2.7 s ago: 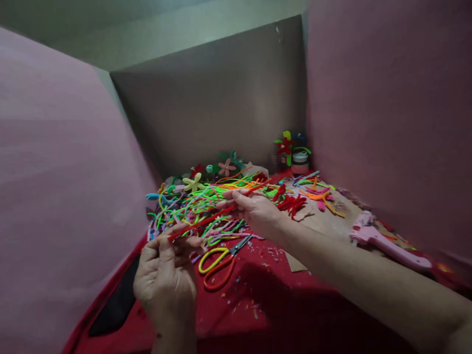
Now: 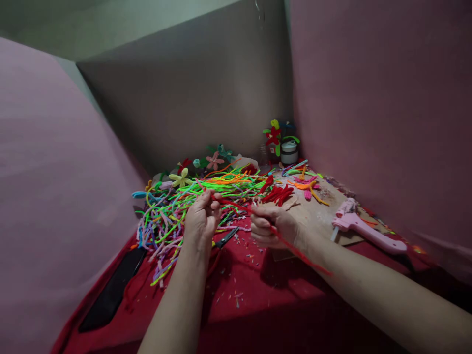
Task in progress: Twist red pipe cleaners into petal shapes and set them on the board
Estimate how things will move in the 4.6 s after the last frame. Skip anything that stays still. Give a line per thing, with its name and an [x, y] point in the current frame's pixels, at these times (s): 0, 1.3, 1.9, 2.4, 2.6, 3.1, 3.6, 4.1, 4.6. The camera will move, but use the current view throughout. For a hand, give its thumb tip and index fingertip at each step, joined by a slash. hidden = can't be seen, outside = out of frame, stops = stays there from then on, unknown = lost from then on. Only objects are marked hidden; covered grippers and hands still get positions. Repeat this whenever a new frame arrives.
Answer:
red pipe cleaner: [274, 231] [292, 190] [290, 190] [295, 191] [298, 189] [302, 190] stops
scissors with red and yellow handles: [218, 247] [218, 247] [218, 247] [217, 248] [218, 249] [216, 245] [224, 244] [227, 246] [226, 248]
left hand: [213, 190]/[213, 192] [243, 220]/[237, 216] [239, 222]/[235, 219] [209, 256]/[215, 248] [208, 258]/[213, 252] [209, 257]/[211, 237] [214, 257]/[218, 236] [221, 260]/[225, 240] [224, 259]/[229, 244]
right hand: [253, 206]/[267, 223] [245, 216]/[247, 219] [246, 220]/[250, 227] [249, 215]/[251, 221] [249, 214]/[251, 219] [249, 210]/[249, 214] [249, 212]/[247, 217] stops

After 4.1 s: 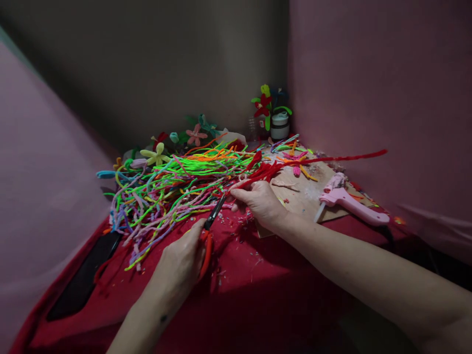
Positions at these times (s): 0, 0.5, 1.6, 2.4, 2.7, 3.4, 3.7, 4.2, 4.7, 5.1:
red pipe cleaner: [296, 162] [294, 162] [313, 166] [314, 192] [313, 189] [314, 207] [313, 191] [314, 189] [312, 194] [312, 188]
scissors with red and yellow handles: [207, 227] [206, 229] [207, 227] [204, 232] [204, 233] [210, 233] [210, 233] [210, 244] [208, 237] [211, 234]
left hand: [200, 241]/[205, 220] [204, 240]/[210, 224] [200, 238]/[205, 221] [196, 247]/[205, 226] [197, 246]/[205, 229] [203, 247]/[209, 229] [201, 248]/[209, 232] [222, 250]/[224, 251] [211, 246]/[216, 241] [209, 254]/[213, 241]

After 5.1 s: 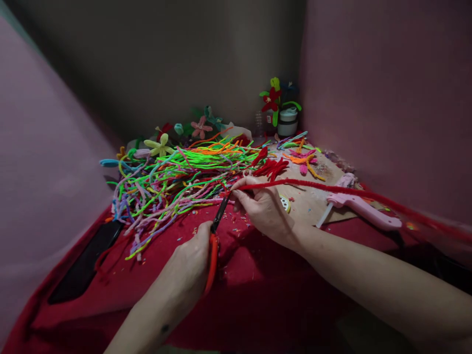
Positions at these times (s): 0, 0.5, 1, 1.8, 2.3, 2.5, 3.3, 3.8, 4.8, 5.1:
red pipe cleaner: [323, 187] [323, 180] [322, 178] [322, 177] [322, 179] [321, 180] [321, 173] [322, 176] [319, 169] [294, 164]
scissors with red and yellow handles: [214, 229] [215, 226] [213, 225] [212, 226] [212, 225] [212, 226] [212, 226] [215, 226] [194, 210] [183, 201]
left hand: [211, 249]/[215, 235] [211, 241]/[215, 226] [207, 241]/[213, 222] [204, 242]/[215, 222] [203, 240]/[214, 223] [205, 240]/[213, 220] [204, 241]/[214, 220] [210, 242]/[215, 227] unknown
right hand: [235, 191]/[232, 192] [233, 191]/[231, 193] [233, 192]/[231, 194] [231, 194]/[230, 198] [232, 194]/[229, 197] [231, 195]/[229, 199] [232, 198]/[230, 200] [232, 195]/[229, 196] [230, 198]/[230, 201] [224, 205]/[226, 208]

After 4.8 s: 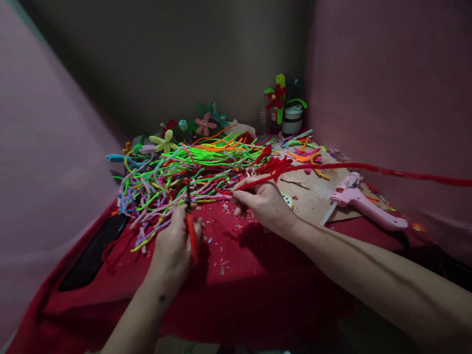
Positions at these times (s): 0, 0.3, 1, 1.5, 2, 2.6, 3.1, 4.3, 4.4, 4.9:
red pipe cleaner: [324, 166] [299, 160] [300, 180] [309, 178] [312, 185] [315, 181] [293, 165] [304, 162] [304, 161] [312, 158]
scissors with red and yellow handles: [198, 204] [187, 195] [192, 196] [184, 196] [200, 200] [198, 200] [203, 220] stops
right hand: [233, 193]/[234, 196] [228, 200]/[230, 203] [223, 206]/[228, 208] [226, 200]/[231, 204] [226, 199]/[231, 207] [228, 203]/[234, 212] [238, 194]/[241, 199] [235, 195]/[240, 199] stops

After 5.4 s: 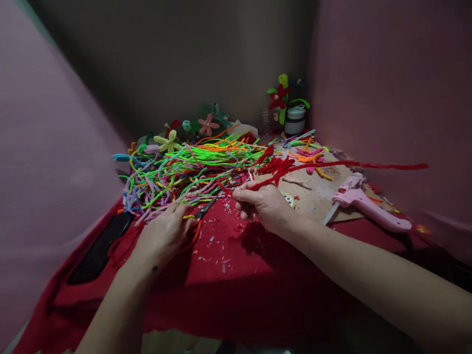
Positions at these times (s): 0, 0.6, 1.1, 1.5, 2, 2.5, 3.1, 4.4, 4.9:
red pipe cleaner: [317, 165] [306, 164] [282, 174] [218, 191] [206, 194] [203, 194] [228, 179] [215, 168] [216, 171]
left hand: [197, 217]/[197, 209] [214, 195]/[215, 205] [224, 190]/[233, 191] [155, 201]/[167, 203] [139, 228]/[149, 223] [138, 230]/[143, 225] [165, 185]/[174, 183] [191, 142]/[199, 150] [220, 163]/[220, 161]
right hand: [235, 194]/[239, 201] [234, 190]/[238, 197] [231, 190]/[227, 203] [257, 166]/[253, 172] [258, 167]/[248, 165] [256, 162]/[250, 158] [239, 185]/[235, 180] [225, 178]/[231, 184] [229, 174]/[234, 181]

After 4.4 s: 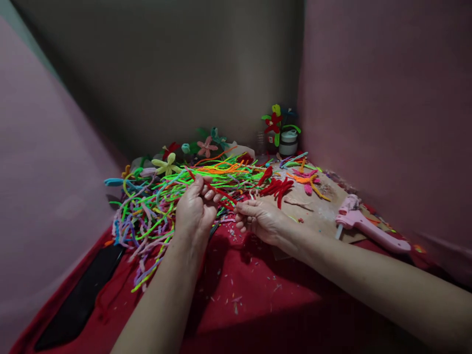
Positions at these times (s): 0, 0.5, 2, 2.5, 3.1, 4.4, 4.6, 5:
red pipe cleaner: [223, 196] [224, 198] [231, 196] [236, 201] [236, 198] [240, 202] [235, 205] [234, 213]
left hand: [200, 171]/[208, 179] [229, 191]/[227, 188] [240, 200]/[235, 203] [243, 203]/[235, 210] [244, 202]/[237, 209] [244, 210]/[246, 208] [243, 215]/[247, 215] [241, 223]/[241, 225]
right hand: [234, 206]/[240, 211] [237, 201]/[242, 208] [238, 216]/[244, 221] [241, 211]/[240, 217] [241, 214]/[241, 215] [244, 214]/[247, 217] [243, 218]/[247, 221] [245, 224]/[245, 228]

